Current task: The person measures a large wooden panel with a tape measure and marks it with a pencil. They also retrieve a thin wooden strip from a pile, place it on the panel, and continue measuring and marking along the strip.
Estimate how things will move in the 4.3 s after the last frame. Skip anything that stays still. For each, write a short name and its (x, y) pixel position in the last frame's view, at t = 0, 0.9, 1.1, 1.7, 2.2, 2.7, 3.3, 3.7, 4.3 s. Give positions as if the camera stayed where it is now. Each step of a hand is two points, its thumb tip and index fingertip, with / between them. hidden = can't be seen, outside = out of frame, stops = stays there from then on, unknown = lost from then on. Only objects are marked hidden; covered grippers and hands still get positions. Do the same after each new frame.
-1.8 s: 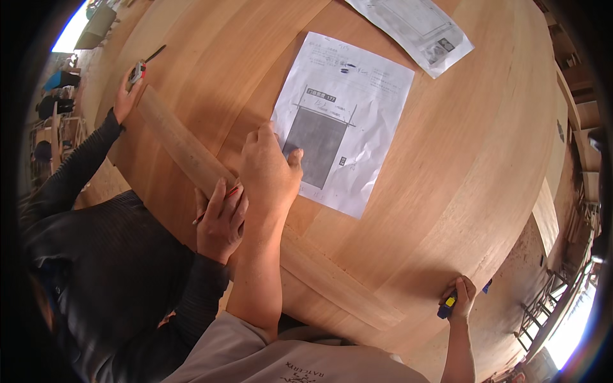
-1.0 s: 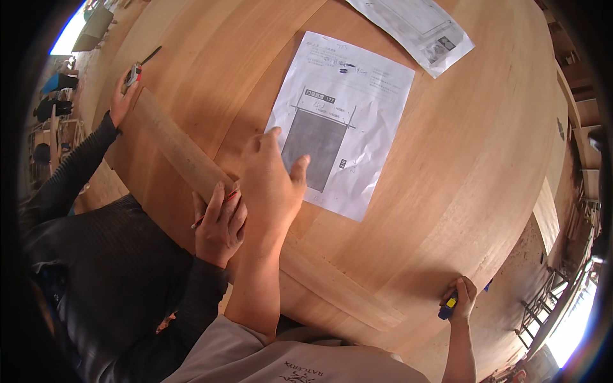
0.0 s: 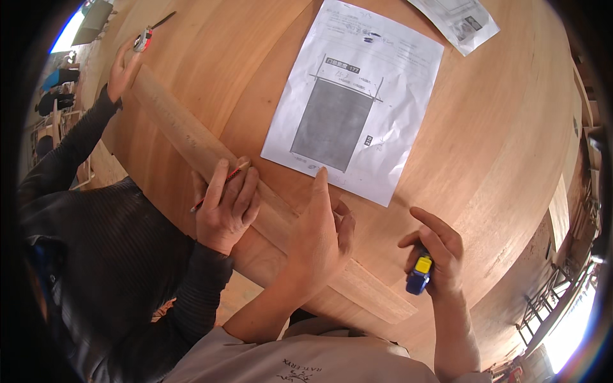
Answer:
blue and yellow tape measure: (420, 273) (391, 262) (391, 273) (394, 271) (409, 331) (425, 359) (376, 380) (381, 365) (422, 369)
left hand: (345, 218)/(324, 172) (343, 217)/(320, 174) (343, 220)/(321, 175) (349, 219)/(323, 171) (405, 326)/(404, 279) (434, 372)/(434, 338) (391, 379)/(382, 368) (399, 359)/(394, 357) (430, 355)/(427, 351)
right hand: (425, 228)/(414, 214) (401, 212)/(392, 199) (404, 217)/(388, 199) (407, 216)/(392, 200) (431, 288)/(416, 277) (439, 348)/(439, 341) (538, 317)/(542, 310) (531, 287)/(526, 288) (539, 218)/(535, 220)

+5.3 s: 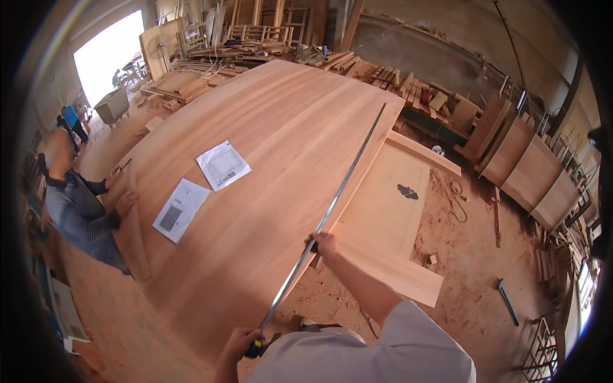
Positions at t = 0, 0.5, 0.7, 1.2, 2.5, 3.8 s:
blue and yellow tape measure: (254, 348) (237, 374) (247, 352) (245, 343) (209, 369) (235, 371)
left hand: (260, 332)/(264, 339) (242, 365)/(246, 370) (252, 337)/(256, 345) (249, 327)/(253, 333) (210, 355)/(213, 361) (229, 358)/(234, 361)
right hand: (313, 233)/(310, 237) (334, 205)/(331, 207) (335, 208)/(330, 210) (323, 242)/(320, 245) (325, 339)/(328, 339) (310, 239)/(304, 239)

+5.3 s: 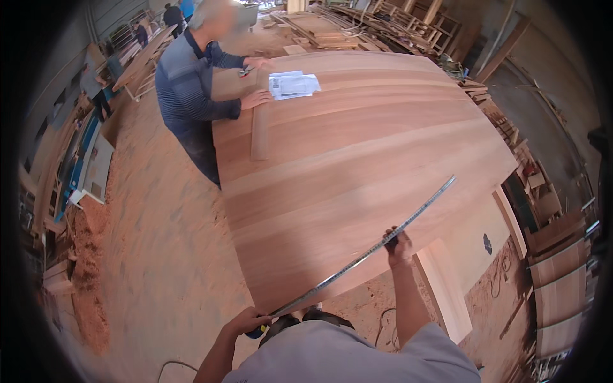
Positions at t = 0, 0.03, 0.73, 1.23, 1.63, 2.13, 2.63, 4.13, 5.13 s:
blue and yellow tape measure: (257, 330) (256, 331) (261, 333) (236, 335) (203, 355) (182, 325) (146, 292) hidden (195, 74)
left hand: (271, 319)/(271, 324) (271, 319)/(270, 324) (274, 320)/(274, 327) (234, 318)/(240, 325) (196, 340)/(203, 347) (178, 312)/(183, 317) (145, 285)/(146, 285) (157, 112)/(157, 114) (200, 72)/(198, 74)
right hand: (400, 230)/(395, 227) (396, 231)/(391, 228) (337, 259)/(330, 262) (293, 288)/(292, 288) (299, 273)/(301, 275) (238, 258)/(240, 257) (176, 207)/(178, 209) (193, 88)/(195, 90) (238, 64)/(239, 67)

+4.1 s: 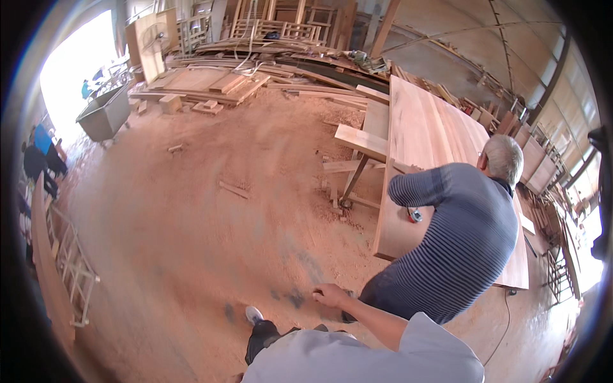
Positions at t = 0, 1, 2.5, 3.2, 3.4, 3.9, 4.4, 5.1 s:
blue and yellow tape measure: hidden (201, 261) (239, 123) (249, 76) (247, 75) (250, 61) (260, 44) (274, 51)
left hand: (245, 370)/(247, 370) (206, 252)/(205, 256) (240, 120)/(240, 124) (251, 74)/(251, 75) (248, 73)/(248, 75) (251, 60)/(251, 61) (261, 44)/(262, 45) (277, 51)/(277, 52)
right hand: (313, 295)/(313, 293) (298, 199)/(298, 201) (299, 88)/(299, 90) (295, 85)/(295, 87) (302, 75)/(301, 76) (294, 62)/(293, 63) (294, 59)/(294, 60) (303, 45)/(303, 45)

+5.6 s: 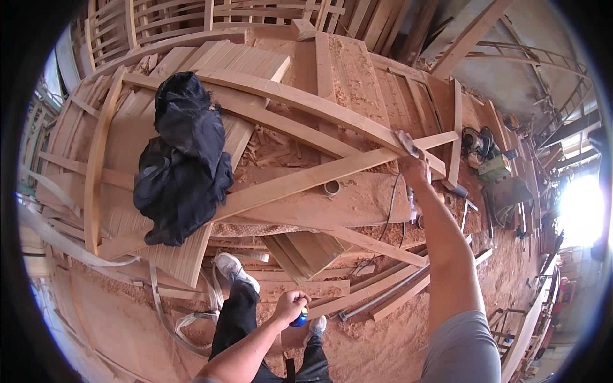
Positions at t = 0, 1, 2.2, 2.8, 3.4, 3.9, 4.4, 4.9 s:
blue and yellow tape measure: (299, 317) (255, 293) (139, 285) (185, 345) (359, 357) (459, 370) (485, 362) (526, 334)
large triangular wooden square frame: (268, 187) (268, 187) (225, 236) (323, 361) outside outside outside (516, 348)
left hand: (306, 300)/(309, 301) (258, 264)/(264, 264) (123, 263)/(129, 257) (162, 324)/(177, 308) (384, 328)/(386, 333) (484, 356)/(472, 355) (497, 356)/(491, 356) (532, 333)/(529, 330)
right hand: (405, 166)/(401, 158) (295, 170)/(296, 156) (318, 122)/(332, 107) (531, 293)/(548, 266) unknown

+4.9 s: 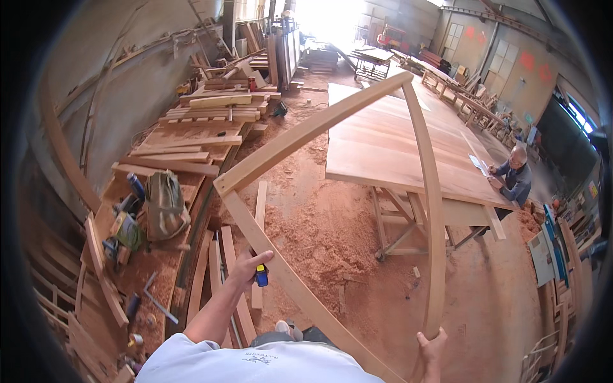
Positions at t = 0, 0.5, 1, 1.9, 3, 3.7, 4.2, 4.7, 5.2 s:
blue and yellow tape measure: (262, 275) (310, 192) (308, 146) (327, 115) (320, 82) (339, 76) (333, 77) (316, 82) (327, 84)
large triangular wooden square frame: (330, 239) (361, 169) (346, 131) (352, 102) (355, 93) (358, 76) (358, 76) (365, 109) (364, 93)
left hand: (271, 253)/(270, 251) (324, 177)/(324, 179) (322, 138)/(321, 142) (337, 110)/(333, 114) (328, 80)/(327, 81) (346, 77)/(345, 78) (338, 78)/(339, 80) (369, 91)/(368, 96) (367, 100)/(367, 103)
right hand: (420, 334)/(428, 328) (407, 261)/(412, 261) (378, 210)/(383, 212) (366, 146)/(370, 148) (361, 123)/(367, 128) (356, 102)/(357, 104) (335, 76)/(337, 79) (320, 83)/(319, 85) (330, 86)/(330, 89)

